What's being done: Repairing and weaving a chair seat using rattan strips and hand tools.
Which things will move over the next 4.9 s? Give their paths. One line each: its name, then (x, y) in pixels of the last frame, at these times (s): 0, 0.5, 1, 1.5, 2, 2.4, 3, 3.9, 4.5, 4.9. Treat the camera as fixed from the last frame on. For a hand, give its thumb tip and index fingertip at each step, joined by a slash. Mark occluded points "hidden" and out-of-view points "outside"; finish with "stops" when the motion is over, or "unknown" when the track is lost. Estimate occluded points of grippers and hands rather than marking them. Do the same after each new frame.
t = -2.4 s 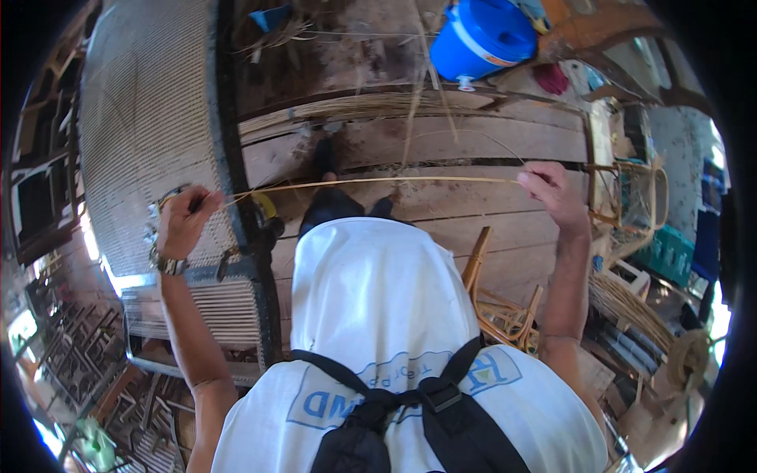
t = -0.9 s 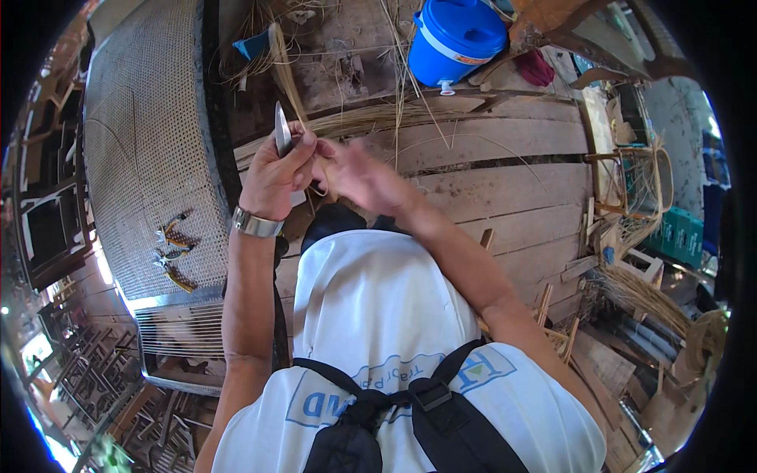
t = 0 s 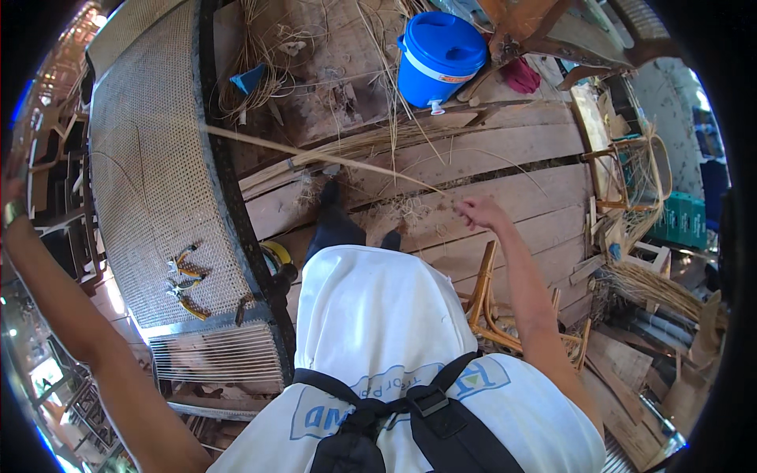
long thin rattan strip: (325, 157) (301, 83) outside (349, 63) (349, 57) (344, 58) (329, 51) (327, 55) stops
small steel knife: hidden hidden outside (307, 62) (348, 119) (245, 180) (324, 73) (327, 74) (330, 82) (329, 81)
right hand: (458, 207)/(460, 215) (344, 107)/(340, 110) (271, 14)/(289, 18) (387, 134)/(380, 138) (385, 119)/(381, 127) (378, 121)/(372, 129) (348, 126)/(346, 130) (353, 126)/(354, 127) stops

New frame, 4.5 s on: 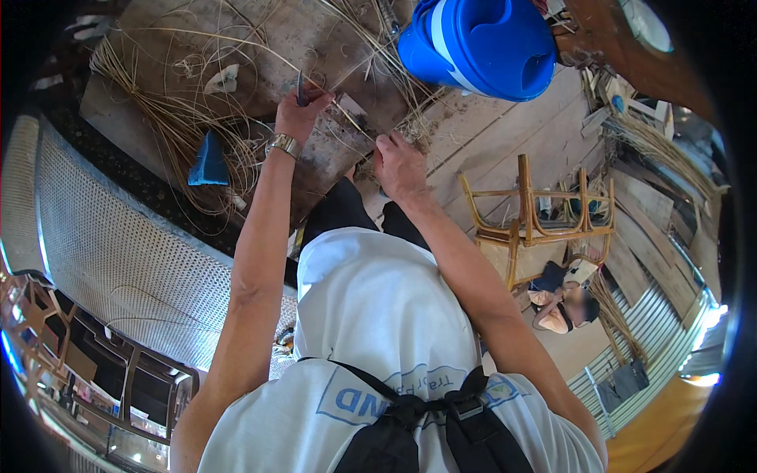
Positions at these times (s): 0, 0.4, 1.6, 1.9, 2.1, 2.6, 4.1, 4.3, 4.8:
long thin rattan strip: (282, 59) (283, 59) (287, 68) (290, 69) (293, 69) (360, 132) (315, 91) (363, 130) (371, 136)
small steel knife: (300, 90) (298, 89) (334, 130) (347, 127) (346, 124) (336, 119) (339, 118) stops
left hand: (329, 97)/(321, 91) (329, 99)/(320, 91) (326, 134)/(324, 136) (340, 129)/(339, 130) (340, 126)/(335, 130) (333, 123)/(328, 125) (333, 128)/(331, 128) (336, 123)/(331, 124) (342, 125)/(333, 124)
right hand: (379, 150)/(382, 147) (381, 149)/(380, 144) (374, 138)/(378, 151) (372, 138)/(376, 151) (369, 134)/(373, 148) (424, 193)/(429, 195) (374, 138)/(368, 143) (374, 138)/(377, 144) (407, 184)/(410, 168)

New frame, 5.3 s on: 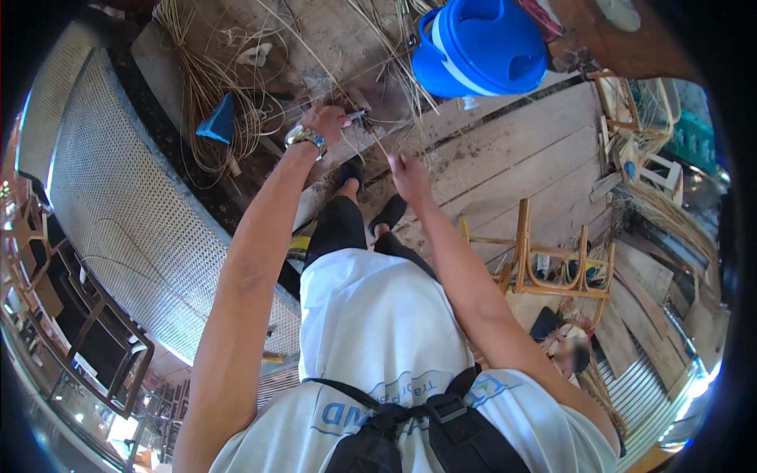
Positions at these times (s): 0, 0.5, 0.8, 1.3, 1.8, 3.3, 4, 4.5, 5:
long thin rattan strip: (377, 140) (371, 132) (372, 131) (377, 143) (386, 152) (375, 130) (373, 134) (393, 161) (377, 130)
right hand: (387, 160)/(396, 165) (378, 137)/(377, 152) (377, 139)/(381, 152) (392, 170)/(399, 166) (410, 188)/(414, 195) (381, 137)/(385, 149) (385, 147)/(391, 150) (426, 221)/(431, 224) (383, 138)/(388, 146)

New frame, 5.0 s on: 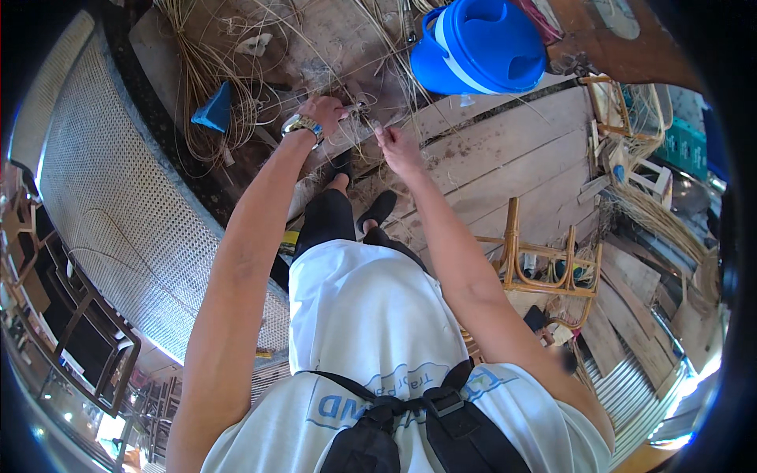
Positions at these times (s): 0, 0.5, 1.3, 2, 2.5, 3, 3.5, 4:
long thin rattan strip: (371, 127) (372, 143) (397, 202) (407, 214) (440, 237) (469, 233) (436, 197) (390, 216)
small steel knife: (350, 109) (348, 112) (345, 110) (351, 108) (394, 156) (445, 224) (320, 194) (267, 190)
left hand: (334, 119)/(337, 117) (332, 125)/(333, 119) (342, 124)/(336, 120) (341, 109)/(355, 98) (279, 221)/(272, 203) (450, 242)/(444, 233) (339, 211)/(333, 214) (285, 207)/(278, 206)
right hand: (377, 134)/(382, 143) (398, 183)/(403, 178) (472, 321)/(474, 327) (464, 276)/(462, 277) (481, 253)/(479, 251) (494, 227)/(493, 221) (606, 228)/(612, 227) (474, 234)/(471, 233)

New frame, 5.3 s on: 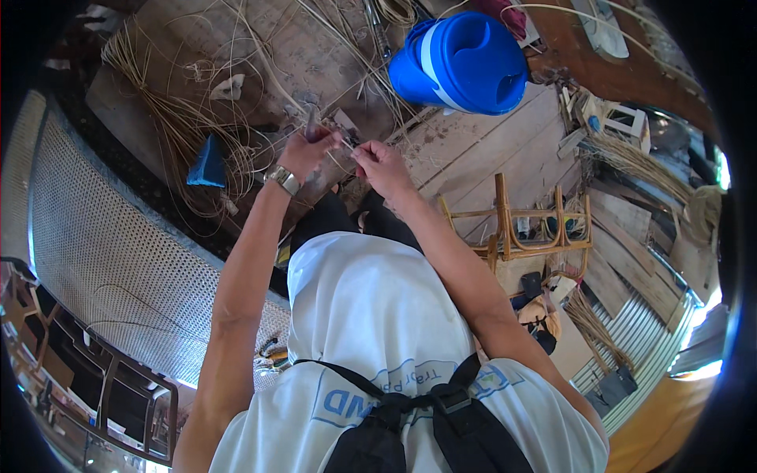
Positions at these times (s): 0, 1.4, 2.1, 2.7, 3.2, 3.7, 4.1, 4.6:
long thin rattan strip: (292, 101) (303, 101) (312, 106) (357, 150) (383, 176) (357, 142) (383, 177) (359, 144)
small steel knife: (312, 124) (334, 141) (333, 137) (330, 130) stops
left hand: (338, 133)/(336, 140) (329, 144)/(324, 143) (326, 140)/(320, 143) (325, 137)/(319, 140) stops
right hand: (354, 154)/(355, 159) (361, 158)/(367, 159) (383, 186)/(390, 192) (368, 172)/(373, 156) (436, 246)/(439, 245) (362, 156)/(363, 157) (434, 239)/(439, 236) (369, 160)/(370, 166)

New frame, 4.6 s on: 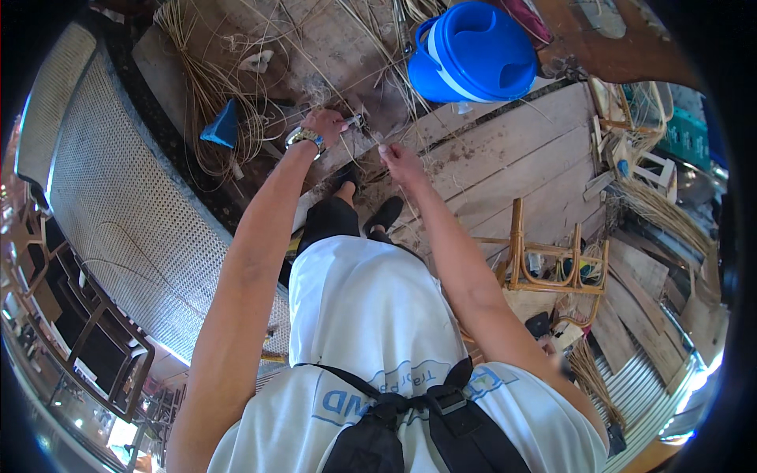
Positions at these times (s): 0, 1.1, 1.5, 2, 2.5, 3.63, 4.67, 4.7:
long thin rattan strip: (373, 137) (395, 173) (413, 183) (440, 200) hidden (375, 273) (402, 233) (398, 238)
small steel knife: (351, 121) (350, 125) (337, 137) (363, 132) (300, 146) (277, 280) (223, 289) (223, 289)
left hand: (345, 127)/(340, 127) (343, 126)/(337, 128) (346, 136)/(338, 130) (347, 131)/(360, 118) (289, 154)/(286, 147) (297, 308)/(294, 309) (238, 292)/(225, 287) (245, 290)/(234, 284)
right hand: (379, 153)/(381, 162) (427, 225)/(431, 226) (514, 350)/(517, 347) (465, 262)/(466, 262) (509, 221)/(508, 223) (470, 232)/(474, 231) (424, 243)/(422, 239) (418, 249)/(416, 244)

